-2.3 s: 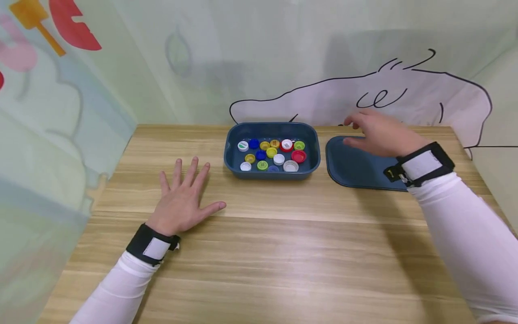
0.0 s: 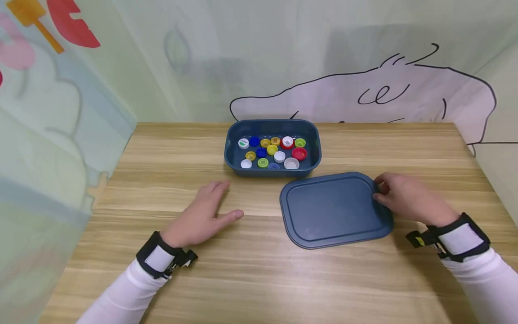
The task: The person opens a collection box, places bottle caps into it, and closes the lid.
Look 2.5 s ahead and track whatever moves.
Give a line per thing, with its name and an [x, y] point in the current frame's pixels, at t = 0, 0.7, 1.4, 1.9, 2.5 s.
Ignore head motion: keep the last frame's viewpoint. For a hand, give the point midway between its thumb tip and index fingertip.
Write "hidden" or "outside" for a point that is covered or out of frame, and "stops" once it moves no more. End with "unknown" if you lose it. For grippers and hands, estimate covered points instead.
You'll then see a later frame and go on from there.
blue plastic lid: [336, 210] [310, 217] [304, 219] [299, 209] [283, 163]
left hand: [243, 196] [259, 206] [253, 207] [250, 209] [233, 170]
right hand: [380, 190] [354, 200] [354, 197] [356, 191] [344, 155]

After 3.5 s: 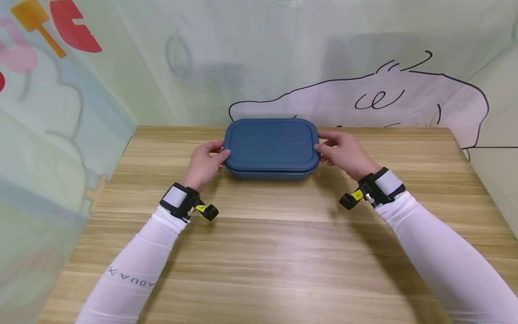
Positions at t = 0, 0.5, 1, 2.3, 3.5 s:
blue plastic lid: [271, 144] [274, 148] [284, 159] [287, 164] [288, 167]
blue plastic box: [271, 155] [273, 155] [284, 165] [287, 170] [288, 172]
left hand: [234, 147] [236, 152] [244, 164] [246, 152] [247, 167]
right hand: [320, 141] [322, 144] [334, 157] [335, 150] [339, 167]

